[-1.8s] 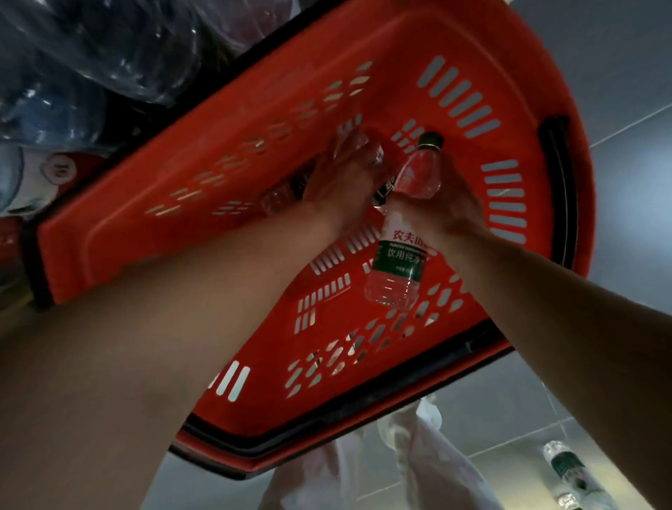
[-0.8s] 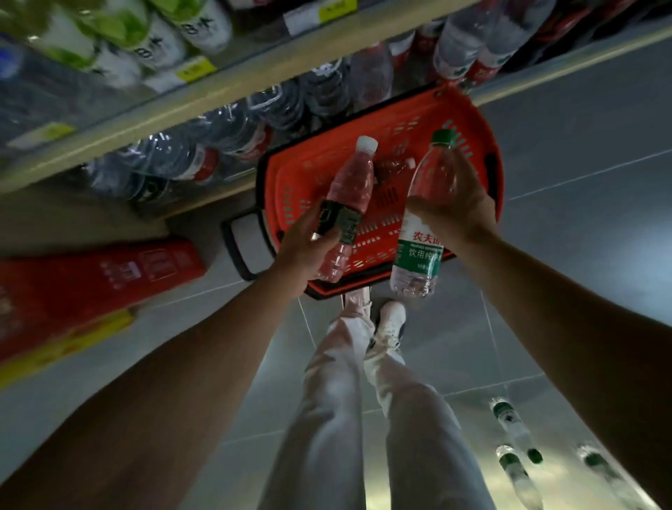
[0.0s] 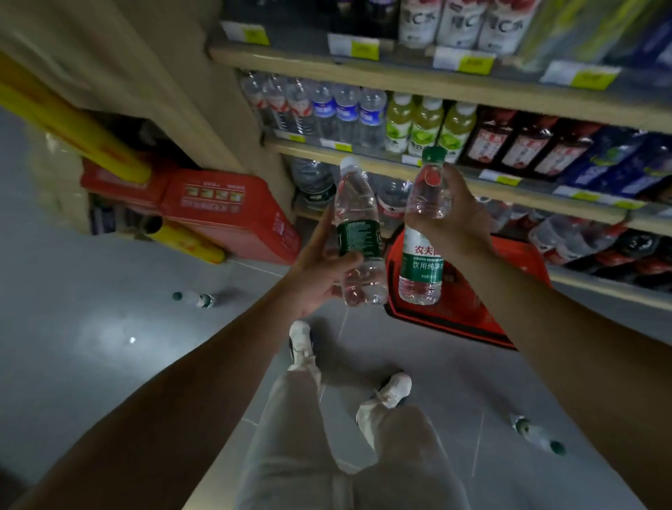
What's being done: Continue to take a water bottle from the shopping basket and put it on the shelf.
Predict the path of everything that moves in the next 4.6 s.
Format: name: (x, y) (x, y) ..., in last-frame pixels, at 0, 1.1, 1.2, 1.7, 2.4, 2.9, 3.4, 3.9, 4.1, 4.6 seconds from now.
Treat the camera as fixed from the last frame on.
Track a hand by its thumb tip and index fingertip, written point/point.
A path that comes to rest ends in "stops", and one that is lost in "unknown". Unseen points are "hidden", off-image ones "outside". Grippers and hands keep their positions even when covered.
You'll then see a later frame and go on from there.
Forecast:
green-capped water bottle with white and green label: (425, 229) (279, 40) (281, 39) (281, 27) (275, 40) (272, 47) (266, 54) (272, 59) (270, 59) (222, 21)
white-capped water bottle with dark green label: (359, 231) outside outside outside outside outside outside outside outside outside
left hand: (358, 259)/(336, 201) outside outside outside outside (218, 11)/outside (222, 54)/(228, 9) (251, 46)/(235, 2) (249, 47)/(235, 7) (208, 56)/(200, 14)
right hand: (403, 211)/(438, 160) (260, 30)/outside (263, 30)/outside (260, 19)/outside (258, 33)/outside (255, 42)/outside (250, 51)/outside (256, 55)/(282, 1) (254, 56)/(279, 1) (200, 2)/outside

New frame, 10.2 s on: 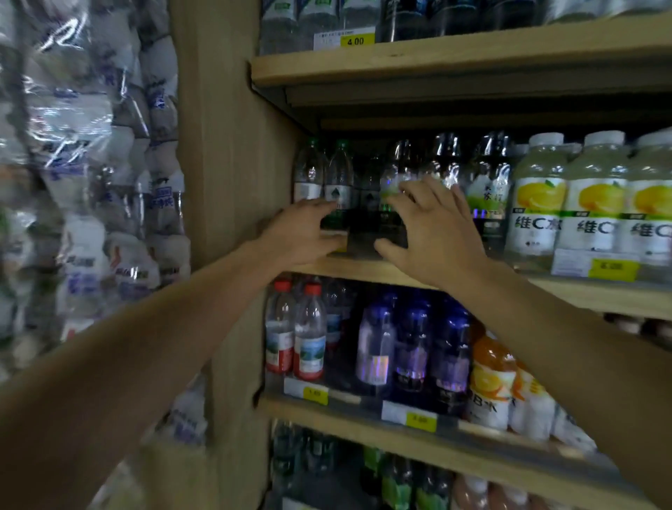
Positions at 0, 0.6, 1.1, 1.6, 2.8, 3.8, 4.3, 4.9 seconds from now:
left hand: (346, 243)/(336, 202) outside outside outside outside outside unknown
right hand: (378, 245)/(389, 200) outside unknown

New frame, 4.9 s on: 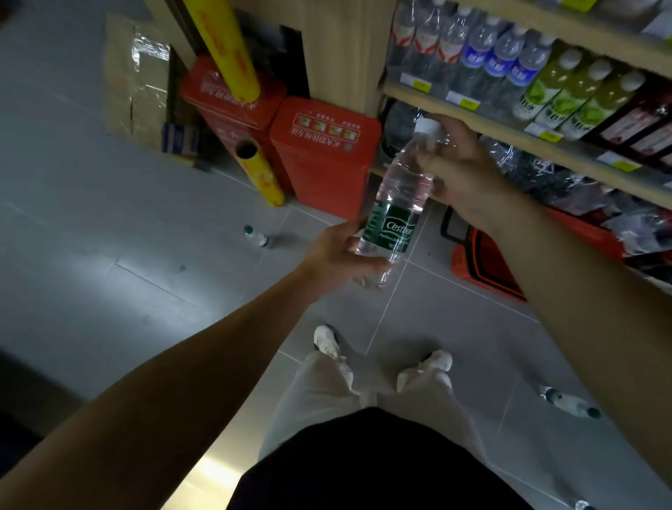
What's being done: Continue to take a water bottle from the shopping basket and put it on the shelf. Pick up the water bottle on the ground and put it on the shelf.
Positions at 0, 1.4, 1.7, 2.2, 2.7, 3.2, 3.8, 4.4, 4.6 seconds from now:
white-capped water bottle with dark green label: (400, 202) outside outside outside outside outside hidden hidden hidden
left hand: (386, 269)/(383, 228) outside outside outside outside outside (296, 170)/(266, 149) (219, 241)/(198, 229) (230, 245)/(219, 232)
right hand: (411, 152)/(416, 125) outside outside outside outside outside (334, 160)/(331, 121) (258, 226)/(257, 198) (263, 229)/(264, 204)

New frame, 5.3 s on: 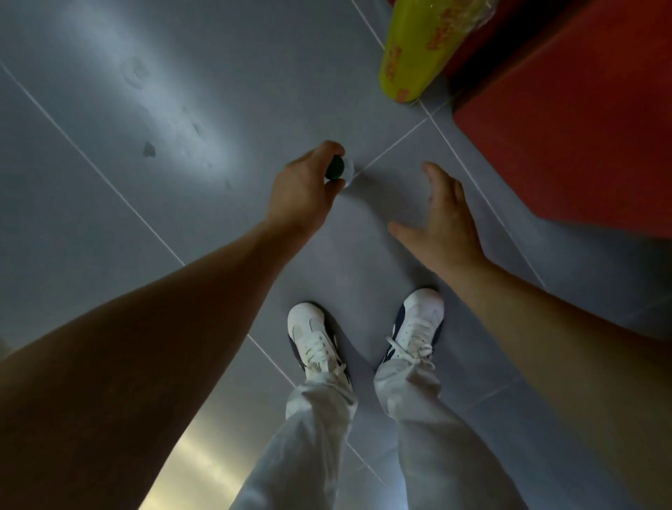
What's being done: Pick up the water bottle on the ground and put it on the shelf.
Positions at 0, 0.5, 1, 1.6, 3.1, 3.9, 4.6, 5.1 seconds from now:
green-capped water bottle with white and green label: (339, 170) (489, 399) outside outside outside hidden hidden hidden
left hand: (337, 182)/(336, 154) (479, 409)/(502, 365) outside outside outside unknown
right hand: (392, 224)/(426, 167) (511, 450)/(598, 388) outside outside outside unknown

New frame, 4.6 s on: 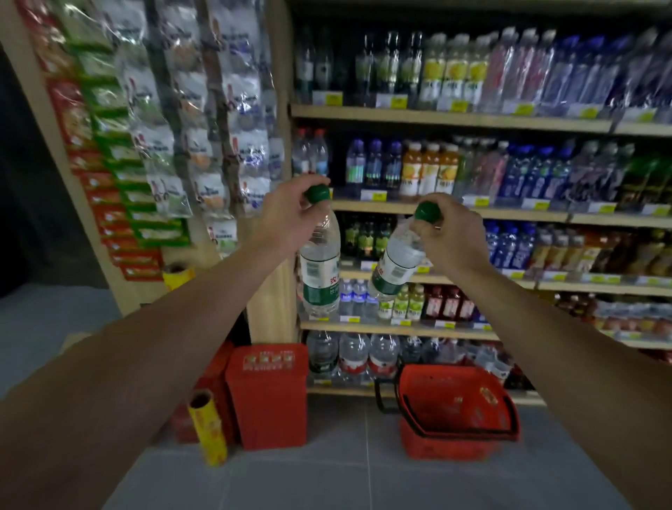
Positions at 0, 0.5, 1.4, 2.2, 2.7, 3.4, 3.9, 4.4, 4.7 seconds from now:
green-capped water bottle with white and green label: (319, 252) (309, 172) (316, 106) (308, 106) stops
green-capped water bottle with white and green label: (402, 253) (387, 133) (369, 44) (331, 61) (331, 63) (328, 64) stops
left hand: (327, 201)/(326, 177) (316, 120)/(316, 103) (321, 63)/(317, 52) (311, 63)/(307, 53) (312, 65)/(309, 56) stops
right hand: (412, 214)/(419, 196) (402, 105)/(408, 84) (375, 28)/(379, 12) (325, 30)/(329, 14) (322, 74)/(329, 29) (332, 89)/(318, 49) (332, 85)/(314, 56) stops

